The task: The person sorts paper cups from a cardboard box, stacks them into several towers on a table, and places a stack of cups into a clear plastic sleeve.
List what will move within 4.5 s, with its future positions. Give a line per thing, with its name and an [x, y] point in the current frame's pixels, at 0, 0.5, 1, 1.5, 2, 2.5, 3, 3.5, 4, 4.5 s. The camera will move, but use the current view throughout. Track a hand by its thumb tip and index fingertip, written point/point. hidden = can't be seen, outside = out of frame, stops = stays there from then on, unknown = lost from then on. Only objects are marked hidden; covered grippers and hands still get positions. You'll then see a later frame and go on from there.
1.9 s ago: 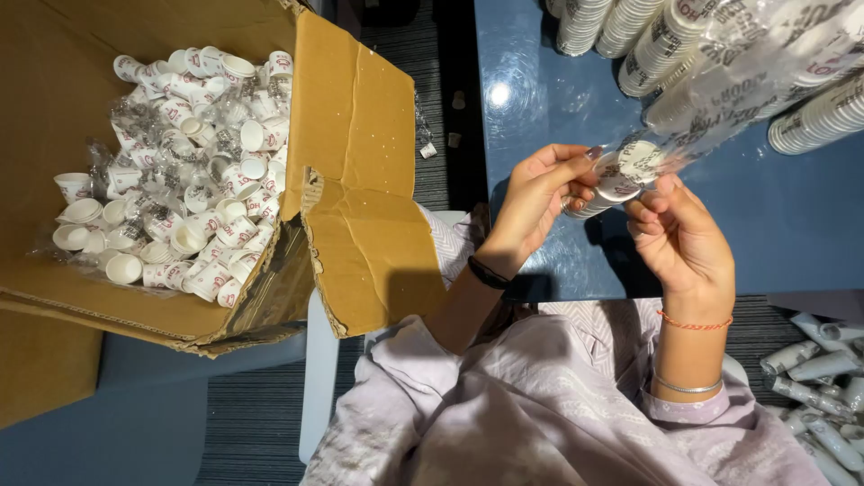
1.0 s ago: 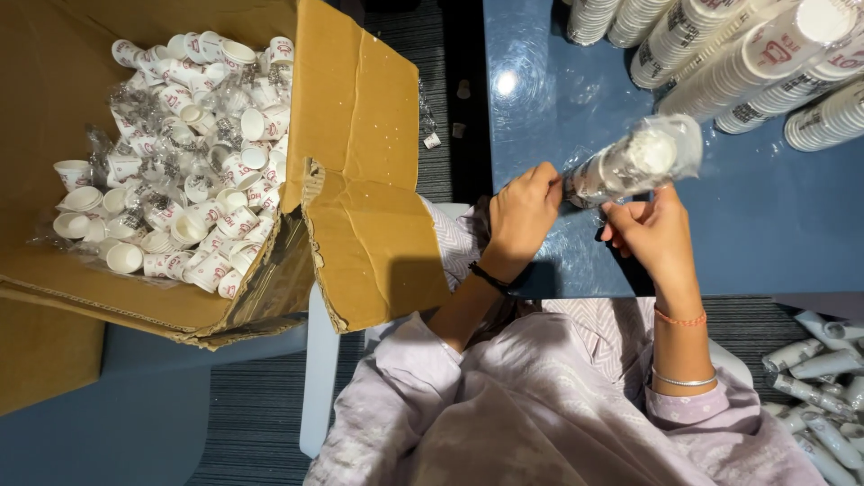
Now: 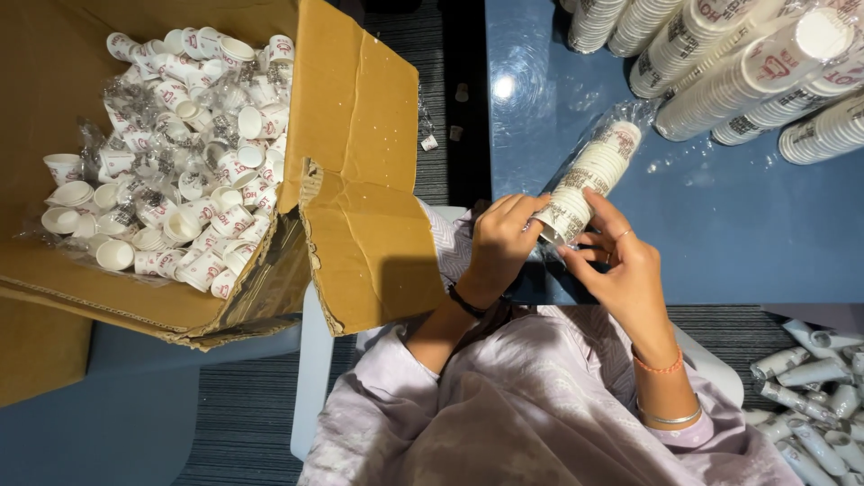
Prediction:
clear plastic sleeve: [591, 175] [600, 187] [599, 178] [606, 186] [637, 129] [631, 52] stops
tall stack of paper cups: [589, 181] [600, 185] [599, 178] [606, 186] [637, 129] [631, 52] stops
left hand: [541, 217]/[543, 202] [624, 275]/[612, 269] [579, 226]/[574, 189] [582, 252]/[576, 224] [612, 184]/[598, 126] [598, 114]/[587, 57] [499, 283]/[498, 234] [208, 236]/[163, 193] [194, 221]/[179, 202] [197, 239]/[188, 237]
right hand: [564, 248]/[588, 189] [627, 228]/[645, 212] [601, 239]/[623, 226] [603, 246]/[625, 245] [583, 240]/[609, 212] [586, 236]/[602, 211] [589, 237]/[593, 224] [603, 233]/[604, 222] [613, 232]/[614, 221] [608, 242]/[608, 230]

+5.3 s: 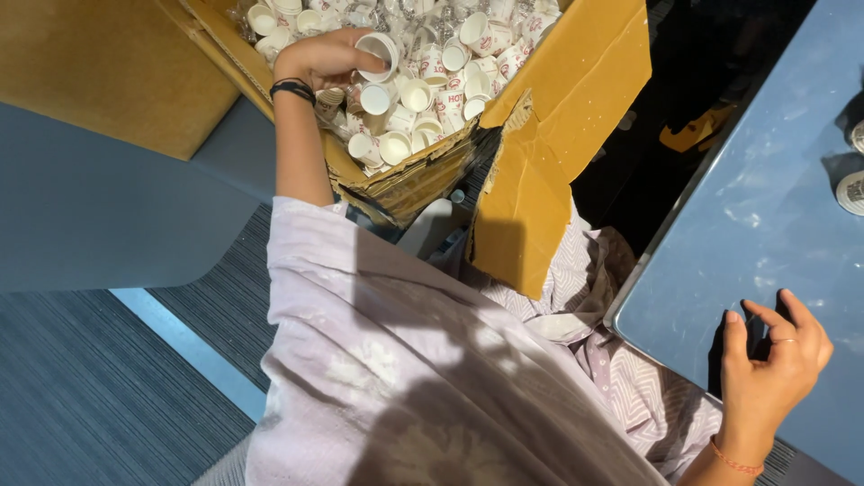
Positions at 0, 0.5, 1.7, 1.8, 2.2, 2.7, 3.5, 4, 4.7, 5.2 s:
bunch of paper cups: [375, 70] [490, 66] [643, 299] [645, 303] [649, 310] [659, 319] [654, 314] [656, 309] [655, 315] [663, 314]
white paper cup: hidden hidden [672, 320] [675, 323] [682, 330] [853, 390] [779, 313] stops
white paper cup: hidden hidden hidden hidden hidden [706, 342] [696, 334] [722, 339] outside outside
left hand: [383, 74]/[391, 61] [480, 63]/[501, 53] [633, 309]/[660, 280] [635, 314]/[666, 283] [646, 321]/[671, 291] [657, 332]/[681, 299] [642, 329]/[676, 297] [653, 321]/[684, 292] [658, 320]/[689, 278] [646, 307]/[690, 287]
right hand: [735, 328]/[745, 323] [729, 321]/[749, 316] [702, 344]/[730, 329] [678, 352]/[682, 338] [680, 361]/[690, 340] outside [748, 320]/[797, 294] [688, 356]/[702, 328] outside [803, 360]/[854, 324]

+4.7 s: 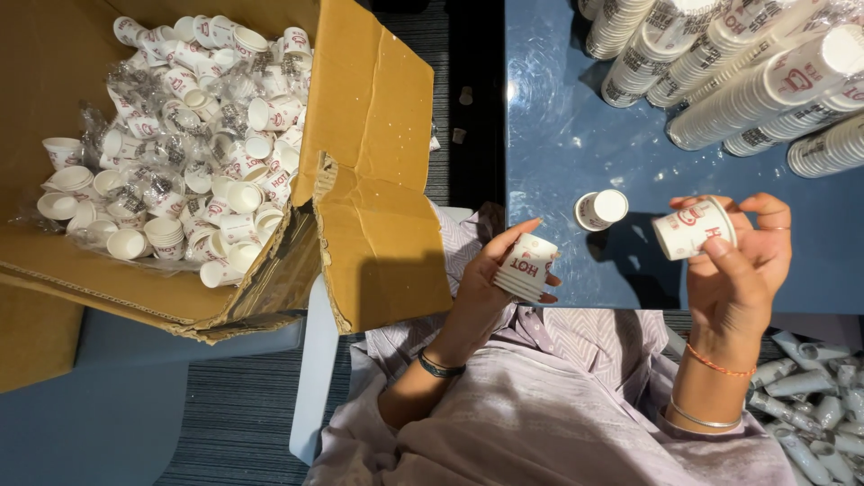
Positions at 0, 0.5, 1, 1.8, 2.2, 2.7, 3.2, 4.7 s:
white paper cup: [694, 229] [657, 215] [608, 205] [608, 205] hidden hidden hidden hidden
white paper cup: hidden hidden hidden [644, 204] [604, 204] [604, 204] hidden hidden
left hand: [530, 270]/[534, 220] [507, 271]/[537, 228] [529, 271]/[537, 256] [519, 262]/[525, 253] [513, 260]/[522, 250] [516, 255]/[521, 242] [515, 260]/[521, 247] [546, 277]/[555, 266]
right hand: [709, 241]/[748, 197] [643, 238]/[652, 194] [564, 295]/[568, 233] [649, 230]/[669, 185] [617, 227]/[624, 181] [566, 278]/[561, 238] [610, 234]/[613, 209] [620, 221]/[643, 193]

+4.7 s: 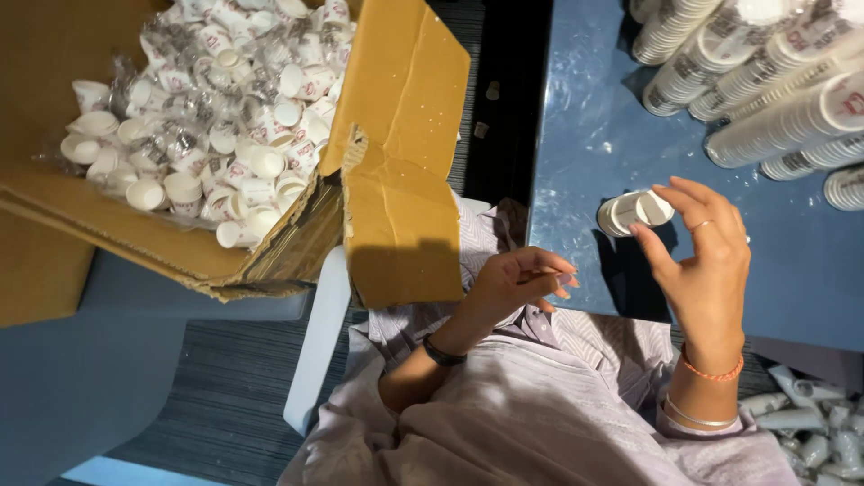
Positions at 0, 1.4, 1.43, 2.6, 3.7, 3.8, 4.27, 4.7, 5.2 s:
bunch of paper cups: hidden [218, 140] [215, 139] [521, 264] [543, 279] [543, 279] [542, 266] [539, 262] [519, 252]
white paper cup: hidden hidden hidden hidden [677, 221] [668, 216] [639, 211] [639, 211] hidden
left hand: [555, 275]/[564, 265] [227, 121]/[215, 100] [226, 122]/[213, 99] [509, 275]/[511, 252] [533, 291]/[533, 241] [529, 286]/[531, 242] [533, 276]/[530, 227] [531, 275]/[525, 228] [487, 236]/[504, 221]
right hand: [635, 224]/[661, 197] [711, 239]/[710, 236] [707, 236]/[710, 231] [640, 228]/[669, 206] [672, 233]/[692, 222] [665, 227]/[677, 226] [567, 300]/[583, 260] [559, 310]/[572, 276] [661, 222]/[677, 211]

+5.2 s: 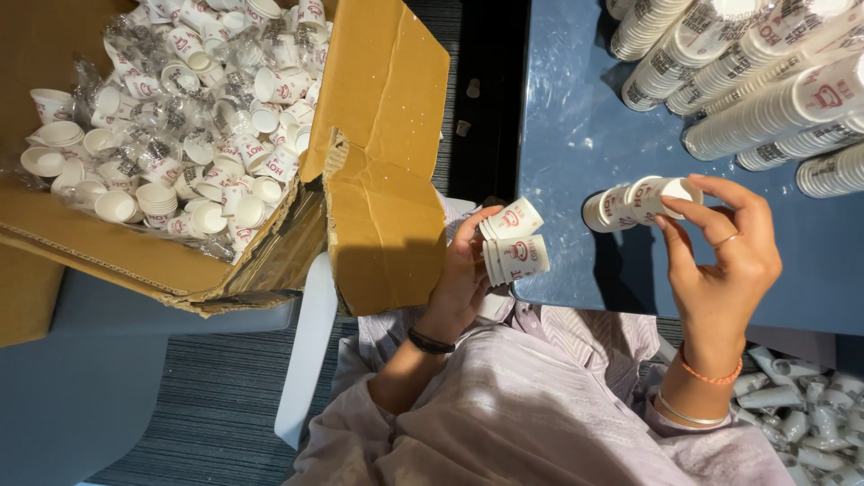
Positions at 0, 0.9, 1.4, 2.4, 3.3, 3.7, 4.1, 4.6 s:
bunch of paper cups: [513, 242] [532, 246] [530, 248] [542, 261] [556, 280] [540, 267] [546, 276] [523, 275]
left hand: [481, 226]/[498, 211] [528, 258]/[511, 209] [527, 262]/[513, 212] [529, 269]/[534, 218] [536, 278]/[554, 233] [531, 275]/[537, 222] [531, 263]/[548, 228] [517, 261]/[536, 254]
right hand: [658, 213]/[674, 202] [555, 276]/[563, 254] [644, 209]/[665, 200] [663, 214]/[676, 193] [585, 276]/[591, 246] [674, 213]/[692, 204] [590, 283]/[589, 258] [662, 225]/[700, 210]

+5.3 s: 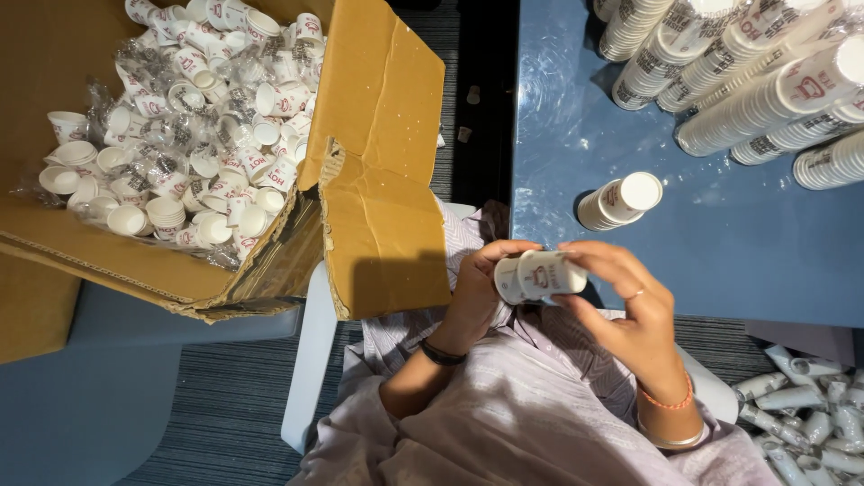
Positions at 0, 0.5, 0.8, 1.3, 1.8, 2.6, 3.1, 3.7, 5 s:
bunch of paper cups: [527, 277] [528, 277] [545, 290] [658, 186] hidden hidden hidden hidden hidden
bunch of paper cups: hidden hidden hidden hidden hidden hidden [262, 158] [356, 206] [489, 246]
left hand: [525, 267]/[532, 252] [521, 269]/[527, 259] [533, 278]/[534, 264] [526, 275]/[522, 261] [369, 216]/[365, 197] [298, 207]/[297, 191] [273, 180]/[271, 146] [308, 225]/[361, 150] [474, 251]/[497, 220]
right hand: [562, 294]/[577, 258] [641, 220]/[650, 198] [559, 307]/[568, 249] [644, 206]/[668, 183] [618, 204]/[669, 168] [741, 221]/[718, 219] [760, 214]/[730, 234] [571, 270]/[582, 257] [679, 200]/[733, 193]

